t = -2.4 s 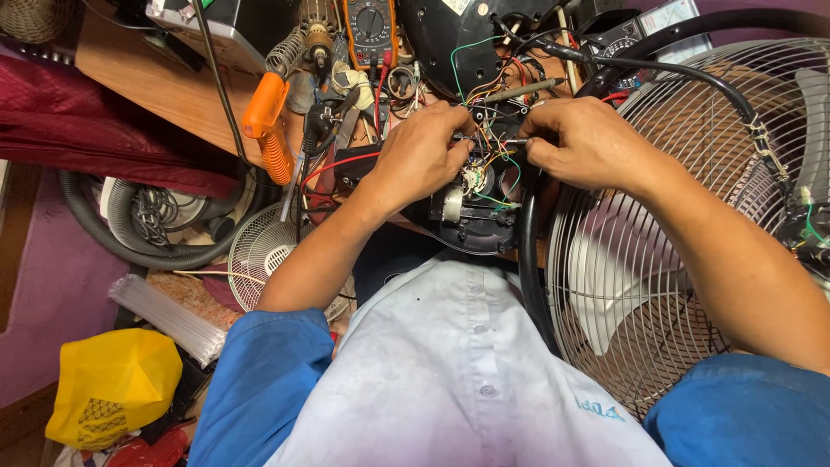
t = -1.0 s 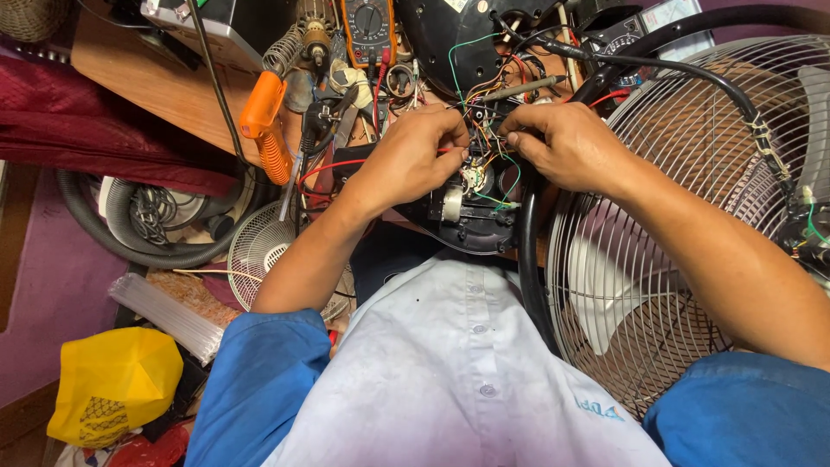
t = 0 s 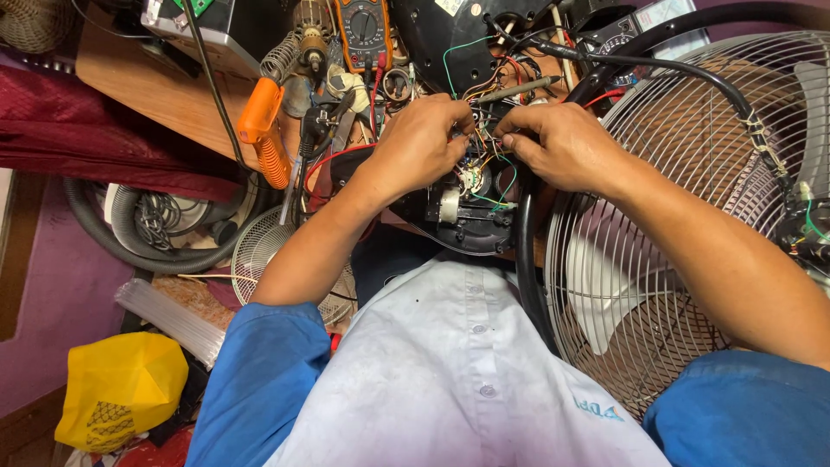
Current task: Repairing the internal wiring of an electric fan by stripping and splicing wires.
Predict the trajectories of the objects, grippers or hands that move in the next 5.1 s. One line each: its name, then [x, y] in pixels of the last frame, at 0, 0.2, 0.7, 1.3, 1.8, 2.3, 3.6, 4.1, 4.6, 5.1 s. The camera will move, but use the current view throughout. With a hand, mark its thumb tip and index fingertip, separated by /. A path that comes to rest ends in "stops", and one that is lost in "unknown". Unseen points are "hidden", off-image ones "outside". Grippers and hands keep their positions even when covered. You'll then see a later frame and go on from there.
red multimeter probe: [453, 136] [451, 136] [442, 139] [440, 139] [440, 135] [446, 142] [445, 140] [441, 148] [419, 126] [426, 137]
thin black screwdriver: [508, 135] [509, 135] [515, 128] [511, 128] [509, 130] [510, 131] [552, 50] hidden hidden hidden
left hand: [461, 143]/[463, 138] [461, 141]/[460, 139] [458, 140]/[453, 146] [456, 140]/[452, 146] [457, 137]/[455, 142] [462, 144]/[461, 144] [454, 143]/[452, 153] [459, 149]/[461, 143] [450, 119]/[445, 118] [454, 133]/[446, 137]
right hand: [506, 135]/[498, 135] [504, 135]/[497, 137] [518, 132]/[512, 133] [513, 129]/[505, 130] [510, 128]/[500, 128] [509, 129]/[499, 127] [593, 32]/[575, 25] unknown

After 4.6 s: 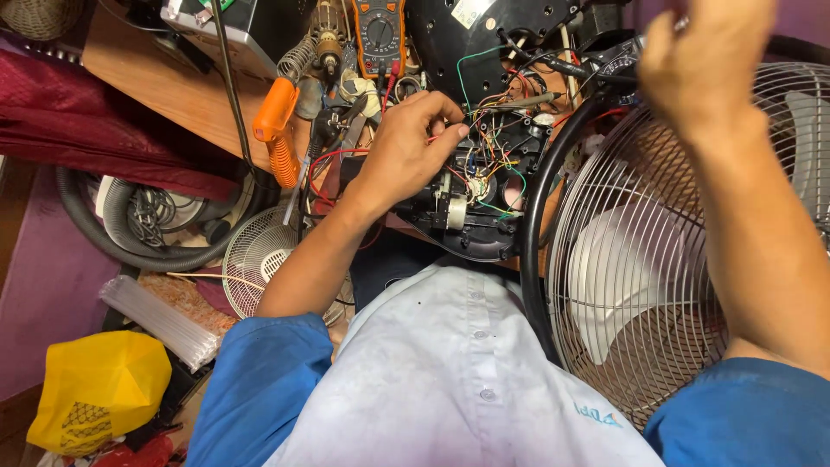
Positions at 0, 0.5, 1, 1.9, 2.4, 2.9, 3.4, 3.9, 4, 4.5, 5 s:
grey test probe with black lead: [521, 102] [512, 100] [513, 95] [578, 79] [571, 129] [537, 160] stops
red multimeter probe: [433, 132] [439, 143] [438, 151] [458, 161] [461, 144] [449, 133] [447, 145] [449, 152] [450, 152] [459, 154] [449, 145]
left hand: [464, 127]/[459, 126] [467, 141]/[459, 145] [465, 144]/[455, 152] [484, 157]/[483, 160] [479, 142]/[471, 146] [467, 128]/[462, 134] [467, 147]/[464, 144] [473, 157]/[470, 156] [476, 159]/[473, 156] [480, 158]/[476, 155] [466, 152]/[462, 155]

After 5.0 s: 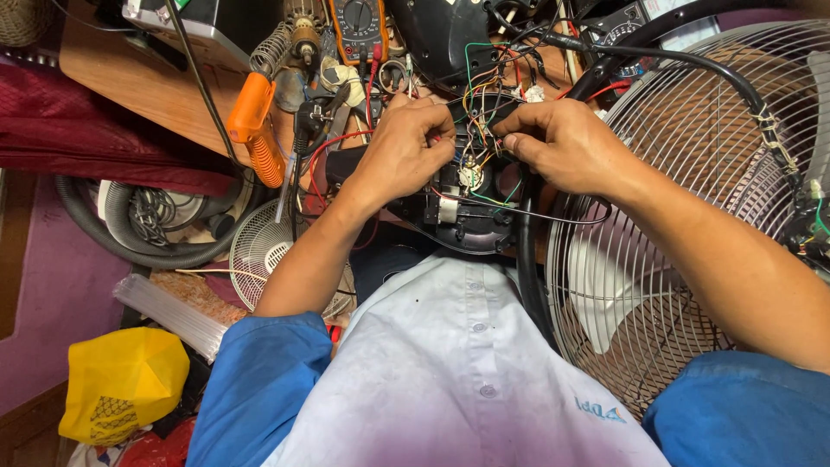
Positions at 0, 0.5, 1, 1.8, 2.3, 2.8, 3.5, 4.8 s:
grey test probe with black lead: [523, 147] [523, 147] [523, 148] [523, 147] [524, 147] [524, 147] [524, 147] [367, 29]
red multimeter probe: [434, 137] [435, 138] [435, 137] [439, 136] [440, 135] [440, 135] [440, 135] [373, 65]
left hand: [453, 143]/[449, 147] [455, 143]/[450, 147] [455, 144]/[448, 147] [461, 140]/[462, 138] [463, 136]/[465, 134] [462, 135]/[464, 134] [462, 137]/[464, 135] [370, 56]/[359, 47]
right hand: [508, 142]/[496, 143] [507, 142]/[496, 143] [509, 142]/[498, 143] [510, 142]/[499, 143] [508, 141]/[497, 142] [508, 140]/[497, 142] [509, 142]/[498, 143] [501, 120]/[481, 119]

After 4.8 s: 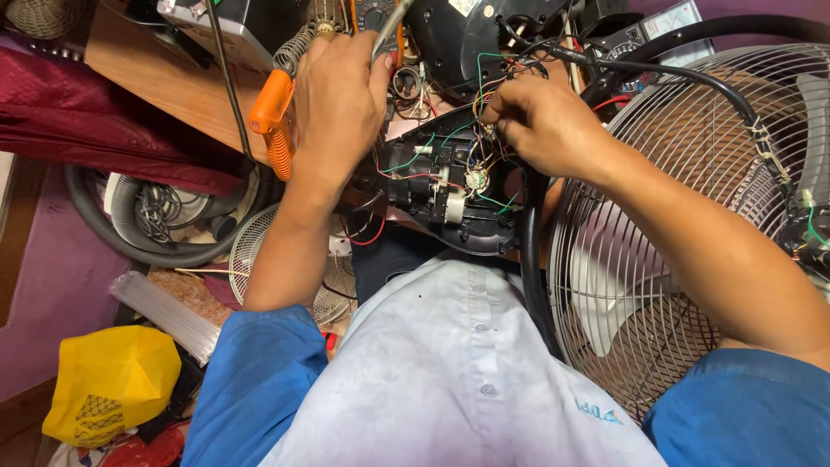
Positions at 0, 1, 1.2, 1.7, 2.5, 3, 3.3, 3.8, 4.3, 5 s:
grey test probe with black lead: [386, 31] [409, 97] stops
bunch of thin multicoloured fan wires: [486, 125] [495, 126] [492, 122] [498, 125] [500, 119] [499, 116] [501, 115] [494, 118] stops
left hand: [389, 56]/[378, 48] [474, 153]/[481, 110] [462, 148]/[471, 113] [476, 136]/[484, 118] [488, 149]/[499, 134] [489, 165]/[502, 135] [485, 145]/[495, 126] [484, 134]/[489, 130] [488, 162]/[484, 153] [485, 150]/[479, 147]
right hand: [509, 122]/[491, 121] [529, 126]/[516, 104] [531, 106]/[534, 98] [562, 123]/[533, 123] [537, 98]/[524, 91] [529, 104]/[525, 92] [522, 97]/[521, 87] [519, 126]/[501, 108] [514, 142]/[504, 121] [511, 142]/[502, 117]

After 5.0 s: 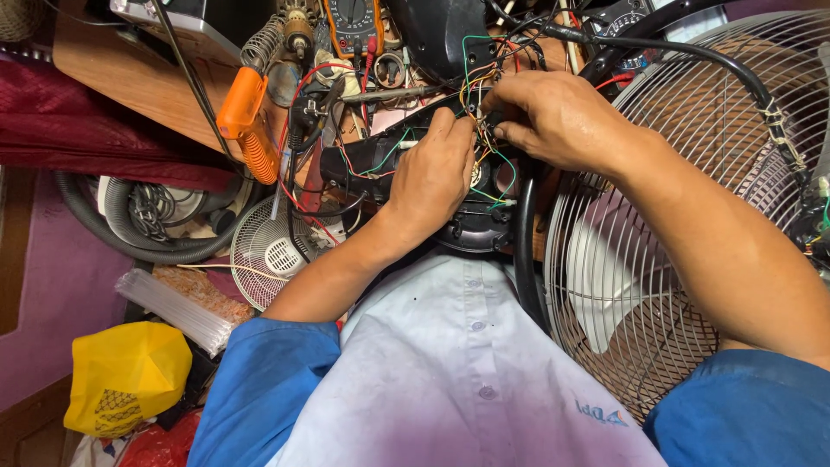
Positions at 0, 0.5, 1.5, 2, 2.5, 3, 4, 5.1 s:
left hand: [473, 145]/[466, 141] [472, 147]/[467, 142] [463, 140]/[470, 125] [466, 143]/[472, 125] [434, 130]/[432, 122] [469, 117]/[455, 114] [457, 175]/[463, 141] [464, 133]/[461, 109]
right hand: [501, 134]/[490, 108] [497, 136]/[496, 118] [501, 133]/[493, 124] [498, 118]/[486, 110] [484, 140]/[468, 116] [475, 156]/[495, 137] [487, 106]/[494, 100] [477, 121]/[465, 106]

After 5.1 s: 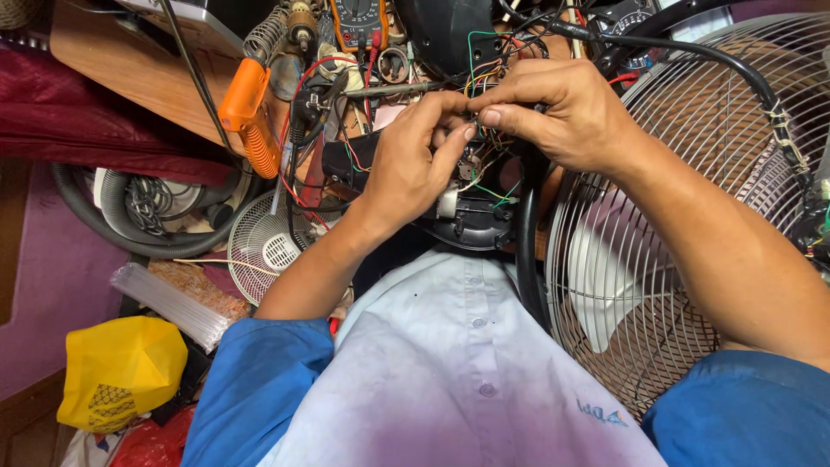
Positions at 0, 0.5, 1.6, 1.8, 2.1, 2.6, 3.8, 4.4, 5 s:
bunch of thin multicoloured fan wires: [477, 118] [480, 113] [482, 117] [489, 112] stops
left hand: [469, 130]/[467, 105] [438, 108]/[432, 92] [476, 118]/[479, 100] [488, 116]/[489, 108] [485, 119]/[485, 115] [470, 132]/[476, 130] [483, 126]/[489, 119] [478, 122]/[487, 113] [449, 110]/[457, 99]
right hand: [483, 118]/[471, 102] [493, 169]/[496, 157] [498, 127]/[479, 85] [498, 109]/[485, 74] [506, 93]/[499, 76] [520, 84]/[518, 80] [524, 77]/[522, 70] [528, 78]/[527, 71] [528, 74]/[529, 69]

